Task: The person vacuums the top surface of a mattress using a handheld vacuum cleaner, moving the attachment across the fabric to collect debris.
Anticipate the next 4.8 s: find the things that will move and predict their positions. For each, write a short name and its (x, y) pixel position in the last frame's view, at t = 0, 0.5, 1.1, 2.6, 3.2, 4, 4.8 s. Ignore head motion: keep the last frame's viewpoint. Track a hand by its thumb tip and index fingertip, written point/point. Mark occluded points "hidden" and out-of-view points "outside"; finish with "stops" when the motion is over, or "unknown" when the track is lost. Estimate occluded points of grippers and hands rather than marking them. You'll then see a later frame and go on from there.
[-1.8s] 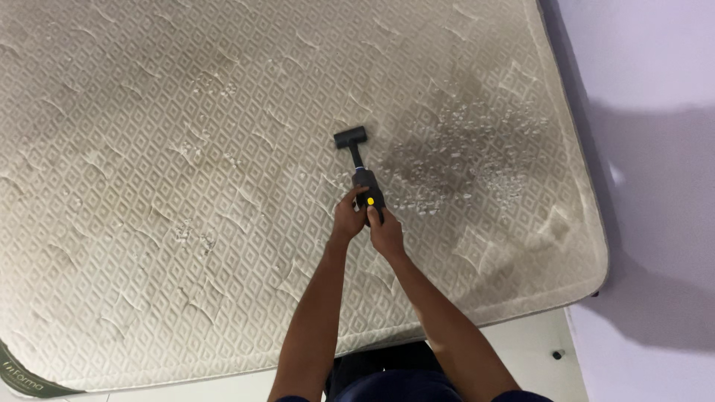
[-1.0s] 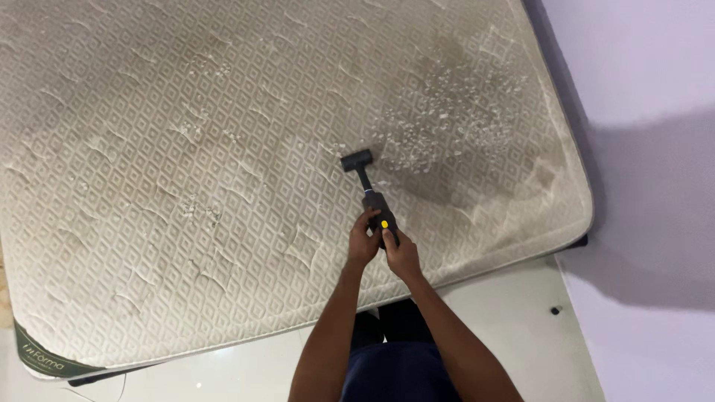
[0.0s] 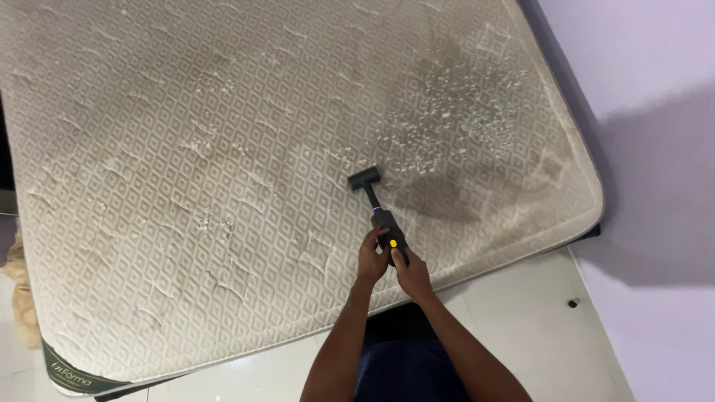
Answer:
black handheld vacuum cleaner: (382, 221) (360, 182) (345, 159) (353, 211) (331, 167) (349, 211) (366, 251)
left hand: (388, 246)/(387, 228) (368, 206)/(365, 188) (354, 182)/(350, 166) (362, 238)/(358, 219) (338, 190)/(334, 173) (356, 236)/(352, 218) (376, 278)/(371, 259)
right hand: (393, 250)/(397, 257) (371, 207)/(376, 216) (356, 181)/(359, 190) (364, 239)/(367, 241) (339, 191)/(345, 200) (358, 238)/(363, 245) (378, 283)/(382, 288)

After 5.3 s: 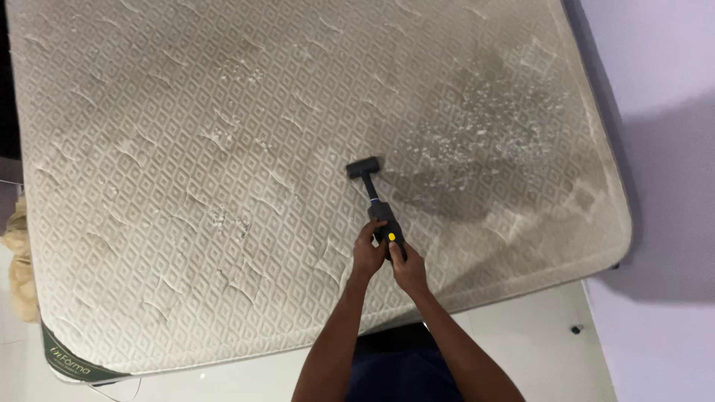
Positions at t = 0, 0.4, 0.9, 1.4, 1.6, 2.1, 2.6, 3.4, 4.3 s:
black handheld vacuum cleaner: (380, 213) (370, 178) (369, 164) (383, 210) (390, 230) (392, 245) (375, 201) (365, 178) (395, 250)
left hand: (386, 240)/(383, 221) (375, 202)/(372, 186) (373, 189)/(371, 171) (390, 234)/(386, 217) (396, 256)/(391, 238) (399, 271)/(394, 253) (381, 228)/(377, 209) (371, 203)/(367, 186) (402, 278)/(398, 260)
right hand: (392, 243)/(393, 252) (380, 205)/(382, 212) (377, 186)/(382, 191) (395, 238)/(396, 245) (401, 260)/(403, 265) (405, 277)/(403, 282) (386, 229)/(389, 236) (374, 204)/(378, 214) (407, 283)/(409, 289)

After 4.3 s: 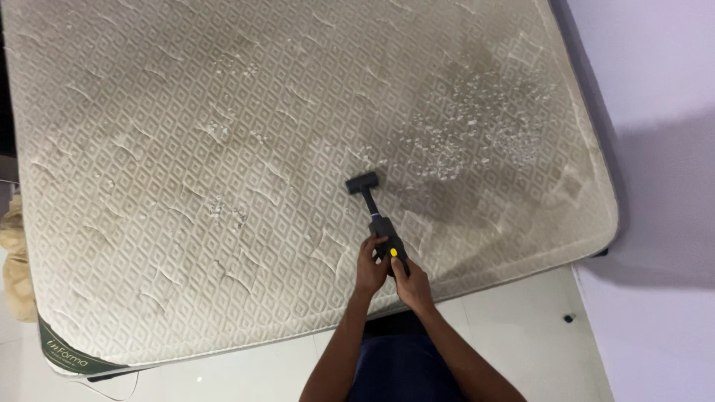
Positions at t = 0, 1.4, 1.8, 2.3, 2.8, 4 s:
black handheld vacuum cleaner: (382, 228) (347, 167) (361, 193) (389, 235) (400, 251) (344, 168)
left hand: (389, 255)/(385, 238) (349, 192)/(348, 174) (365, 219)/(364, 202) (393, 260)/(392, 242) (406, 278)/(403, 259) (347, 194)/(348, 175)
right hand: (394, 258)/(396, 265) (353, 191)/(358, 199) (369, 219)/(373, 228) (402, 265)/(401, 272) (412, 284)/(414, 288) (352, 192)/(357, 202)

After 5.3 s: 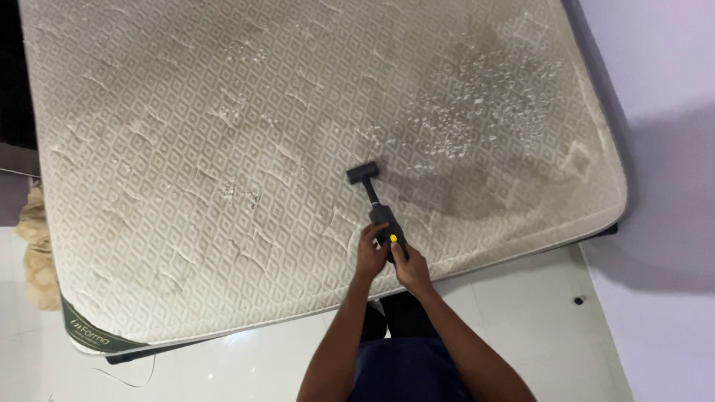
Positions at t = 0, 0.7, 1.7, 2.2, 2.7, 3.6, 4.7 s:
black handheld vacuum cleaner: (381, 216) (369, 217) (333, 166) (362, 208) (371, 236) (329, 180) (356, 207)
left hand: (387, 243)/(386, 224) (377, 242)/(374, 224) (338, 190)/(336, 172) (369, 234)/(367, 216) (379, 263)/(377, 245) (336, 204)/(333, 187) (364, 232)/(360, 214)
right hand: (394, 245)/(395, 252) (379, 245)/(383, 253) (338, 187)/(345, 200) (372, 236)/(376, 245) (382, 272)/(382, 281) (339, 208)/(342, 217) (366, 236)/(371, 240)

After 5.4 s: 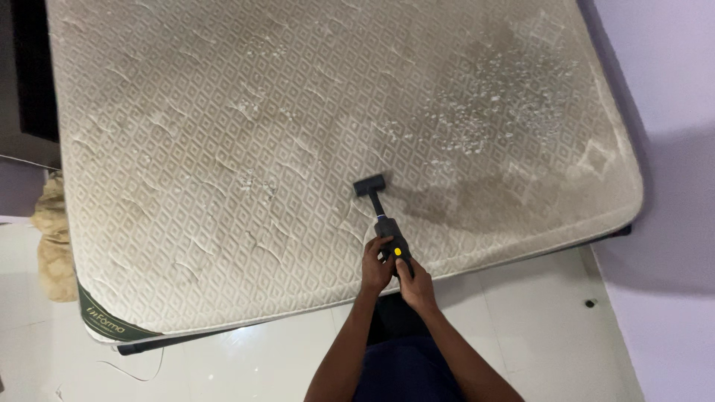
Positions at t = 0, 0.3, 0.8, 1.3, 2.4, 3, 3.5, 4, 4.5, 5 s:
black handheld vacuum cleaner: (387, 228) (370, 205) (344, 173) (334, 156) (377, 233) (355, 208) (331, 158) (333, 171) (359, 209) (382, 254)
left hand: (394, 254)/(390, 236) (377, 230)/(374, 212) (352, 196)/(347, 180) (340, 180)/(338, 163) (386, 259)/(381, 242) (362, 234)/(359, 216) (338, 180)/(334, 165) (341, 193)/(336, 178) (366, 233)/(362, 216) (389, 278)/(386, 260)
right hand: (398, 259)/(399, 265) (382, 233)/(385, 241) (353, 198)/(356, 208) (342, 181)/(346, 190) (391, 266)/(388, 277) (366, 237)/(368, 250) (338, 180)/(343, 189) (341, 196)/(347, 204) (369, 237)/(373, 244) (393, 287)/(395, 290)

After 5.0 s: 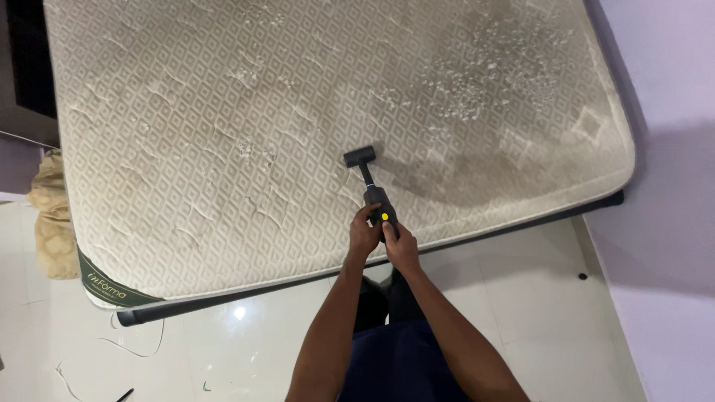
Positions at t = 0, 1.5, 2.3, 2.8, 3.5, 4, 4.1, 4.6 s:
black handheld vacuum cleaner: (375, 197) (404, 263) (387, 223) (405, 264) (428, 304) (409, 272) (403, 262) (374, 220)
left hand: (381, 220)/(378, 204) (411, 291)/(407, 271) (392, 246)/(390, 231) (417, 291)/(411, 273) (445, 329)/(437, 313) (426, 297)/(418, 281) (418, 290)/(411, 274) (389, 244)/(382, 228)
right hand: (385, 222)/(387, 230) (418, 300)/(423, 297) (399, 255)/(404, 256) (427, 300)/(428, 295) (456, 342)/(457, 333) (435, 305)/(435, 298) (428, 296)/(429, 290) (398, 248)/(404, 243)

